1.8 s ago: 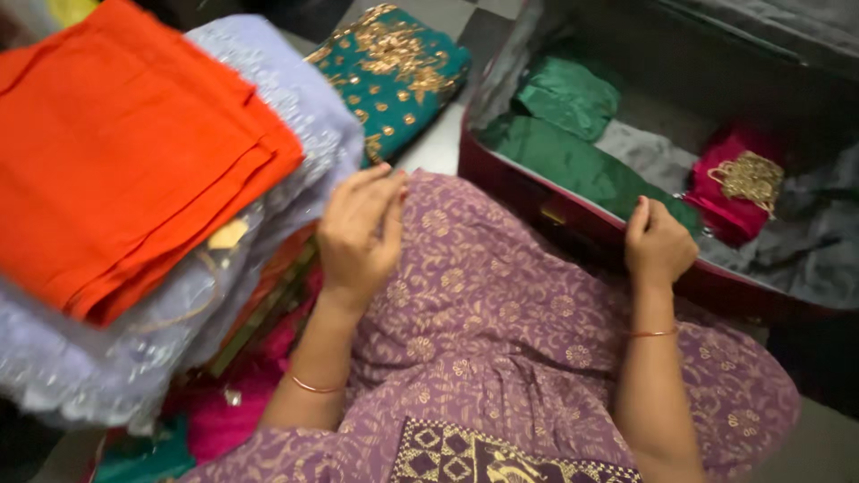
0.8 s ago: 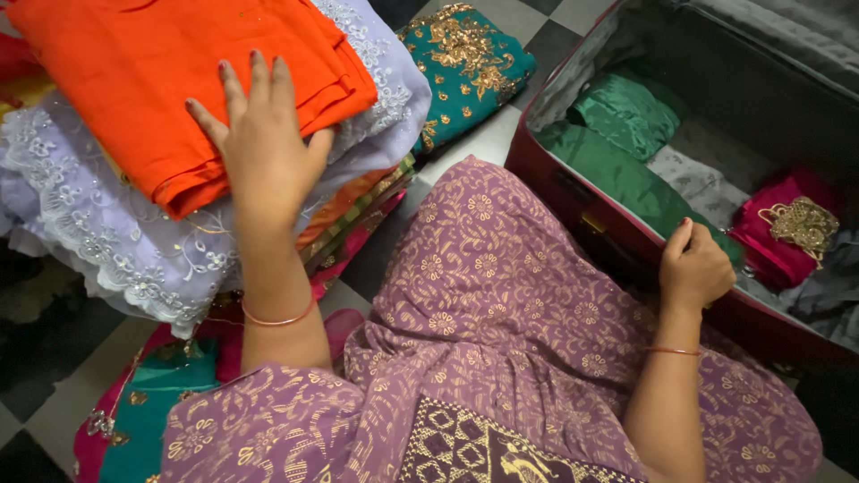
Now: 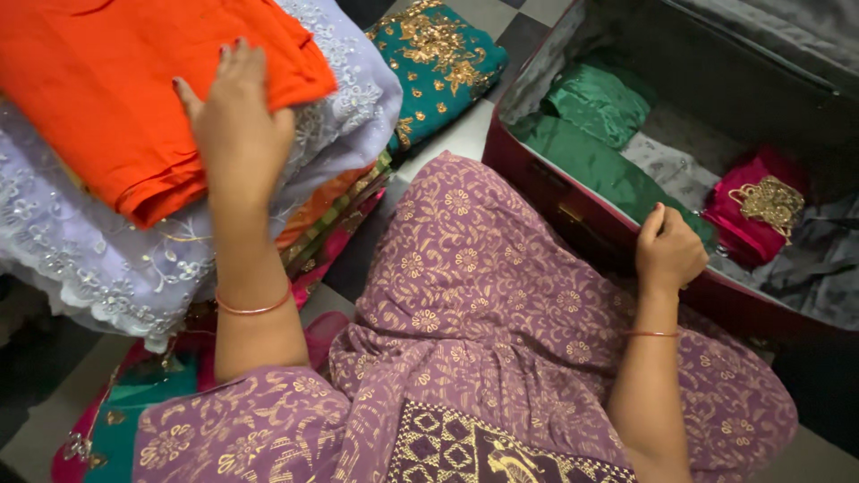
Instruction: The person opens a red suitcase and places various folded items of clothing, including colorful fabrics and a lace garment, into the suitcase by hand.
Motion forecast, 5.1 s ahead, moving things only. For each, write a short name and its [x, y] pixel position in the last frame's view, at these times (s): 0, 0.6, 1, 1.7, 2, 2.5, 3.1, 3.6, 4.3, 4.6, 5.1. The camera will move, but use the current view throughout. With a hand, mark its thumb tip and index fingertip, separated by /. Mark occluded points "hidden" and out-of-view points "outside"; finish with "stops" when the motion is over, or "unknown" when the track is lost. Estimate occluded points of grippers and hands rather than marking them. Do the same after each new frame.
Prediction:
orange folded cloth: [148, 87] [200, 70] [269, 65] [524, 161] [509, 182] [554, 223] [553, 186] [638, 171] [651, 338] [593, 339] [597, 333]
left hand: [278, 112]/[250, 49] [117, 13]/outside outside [480, 84]/[511, 68] [439, 93]/[469, 90] [577, 162]/[584, 140] [566, 126]/[570, 63] unknown
right hand: [660, 205]/[658, 219] [664, 203]/[661, 214] [640, 207]/[638, 202] [669, 217]/[652, 182] [576, 176]/[578, 162] [619, 172]/[619, 151] [680, 212]/[678, 185] [647, 231]/[644, 197] outside [811, 432]/[824, 426] [730, 353]/[760, 304]

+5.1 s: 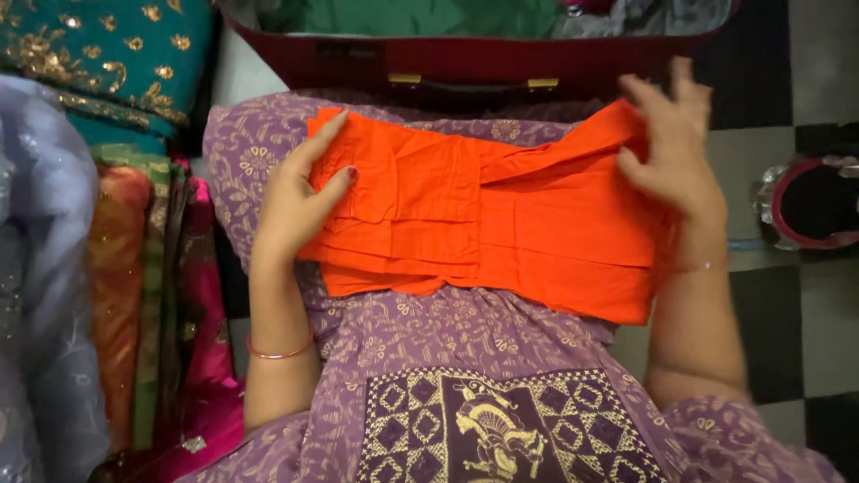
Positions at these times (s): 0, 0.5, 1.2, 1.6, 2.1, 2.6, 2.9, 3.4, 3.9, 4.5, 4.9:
orange folded cloth: [490, 215] [484, 208] [518, 187] [523, 188] [511, 186] [647, 190] [654, 214] [642, 207] [639, 200] [631, 206] [621, 196]
left hand: [349, 174]/[340, 115] [334, 173]/[319, 117] [363, 159]/[343, 94] [407, 160]/[397, 106] [383, 149]/[367, 93] [682, 220]/[721, 130] [630, 274]/[674, 232] [618, 243]/[636, 185] [613, 192]/[621, 143] [592, 167]/[580, 121] [555, 144]/[542, 125]
right hand: [615, 154]/[618, 87] [573, 202]/[574, 193] [707, 169]/[752, 152] [527, 187]/[544, 143] [622, 161]/[659, 125] [782, 219]/[745, 148] [738, 205]/[812, 179] [734, 174]/[768, 145] [619, 165]/[624, 126] [684, 160]/[704, 135] [707, 186]/[743, 181]

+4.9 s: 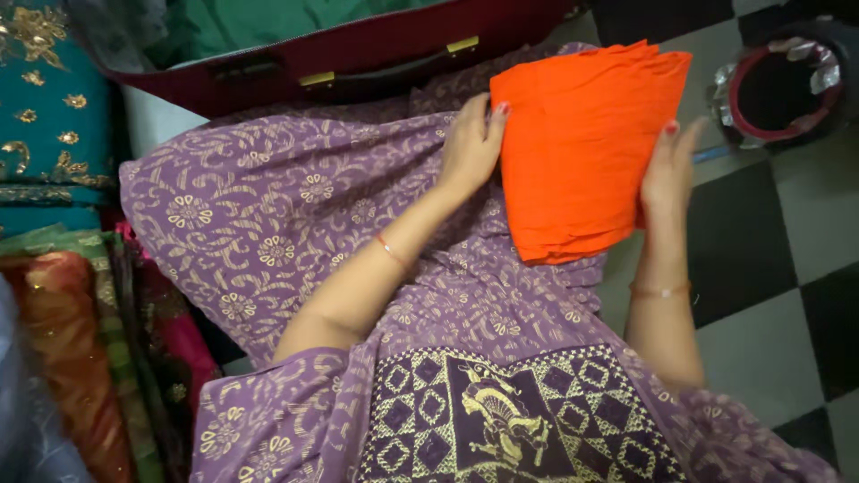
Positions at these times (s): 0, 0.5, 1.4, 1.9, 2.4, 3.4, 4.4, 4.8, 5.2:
orange folded cloth: [584, 150] [596, 140] [599, 144] [684, 121] [590, 175] [585, 166] [573, 169] [569, 166] [566, 166]
left hand: [503, 110]/[488, 92] [540, 158]/[494, 130] [541, 140]/[506, 114] [532, 119]/[524, 95] [518, 162]/[509, 116] [520, 183]/[518, 125] [531, 79]/[530, 50] [525, 46]/[527, 45] outside
right hand: [671, 122]/[710, 108] [525, 167]/[552, 119] [691, 120]/[669, 109] [737, 179]/[744, 134] [726, 189]/[710, 161] [505, 153]/[523, 103] [674, 102]/[669, 94] [667, 100]/[659, 96] [665, 103]/[657, 104]

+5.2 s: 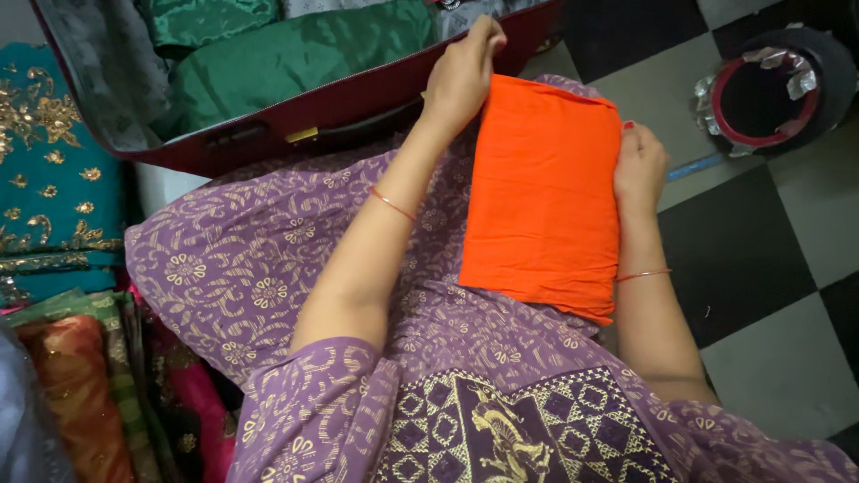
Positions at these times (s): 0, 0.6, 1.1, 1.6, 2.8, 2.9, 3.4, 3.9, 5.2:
orange folded cloth: [544, 195] [557, 197] [556, 212] [560, 208] [575, 208] [575, 209] [568, 210] [610, 214] outside
left hand: [495, 42]/[494, 40] [557, 145]/[556, 112] [560, 135]/[541, 104] [500, 142]/[497, 124] [500, 250]/[497, 197] [498, 251]/[496, 198] [450, 268]/[456, 245] [500, 229]/[499, 216] [41, 46]/[37, 25]
right hand: [631, 129]/[625, 128] [566, 110]/[564, 88] [603, 112]/[605, 93] [644, 134]/[627, 149] [620, 238]/[650, 198] [632, 241]/[658, 205] [667, 222]/[639, 203] [689, 220]/[683, 174] outside

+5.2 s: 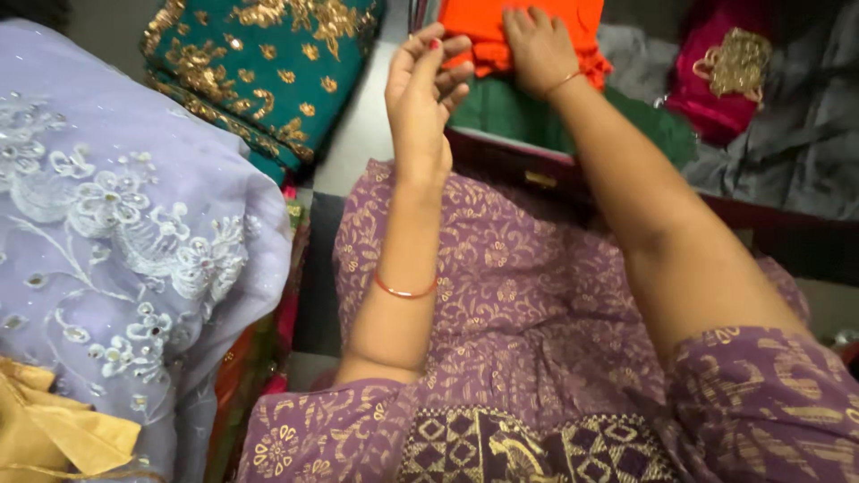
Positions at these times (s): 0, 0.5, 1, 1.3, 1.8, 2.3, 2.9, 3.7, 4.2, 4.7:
orange folded cloth: [521, 27] [556, 25] [612, 22] [530, 87] [503, 84] [496, 74] [513, 121] stops
golden-yellow embroidered blouse: [43, 429] [43, 429] [43, 429] [43, 429] [43, 429] [43, 429] [43, 429] outside [265, 276] [643, 211]
left hand: [433, 47]/[438, 30] [507, 66]/[519, 57] [463, 50]/[458, 44] [493, 78]/[478, 59] [510, 130]/[491, 135] [514, 133]/[506, 131] [170, 325]/[108, 310] outside unknown

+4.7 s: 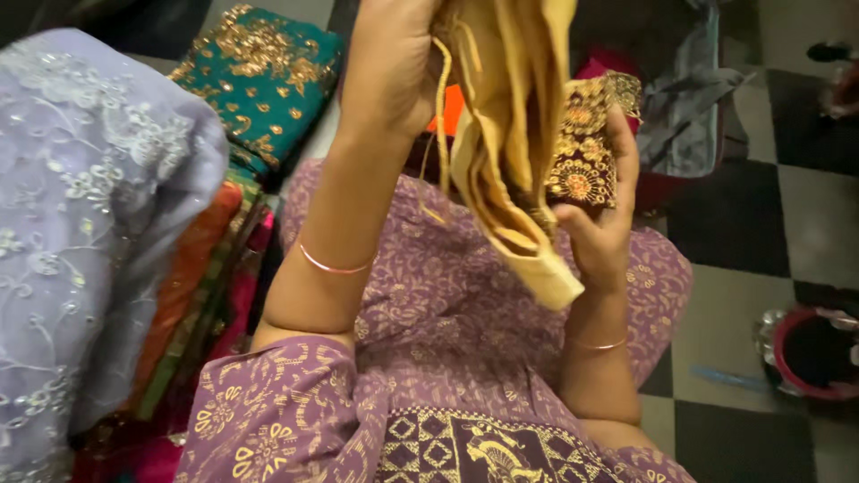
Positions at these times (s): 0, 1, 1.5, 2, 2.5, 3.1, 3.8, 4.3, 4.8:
golden-yellow embroidered blouse: [517, 121] [398, 148] [415, 147] [652, 212] [593, 241] [611, 258] [602, 267] [612, 268] [632, 170]
left hand: outside [288, 72]/[316, 60] [347, 92]/[372, 86] [512, 161]/[526, 151] [541, 207]/[535, 205] [607, 369]/[626, 316] [620, 283]/[593, 263] [613, 255]/[618, 216] [618, 120]/[612, 112]
right hand: [547, 209]/[598, 125] [505, 185]/[486, 182] [474, 185]/[466, 171] [727, 256]/[741, 220] [665, 280]/[685, 262] [601, 256]/[599, 232] [646, 229]/[657, 209] [694, 238]/[727, 216] [584, 243]/[570, 188]

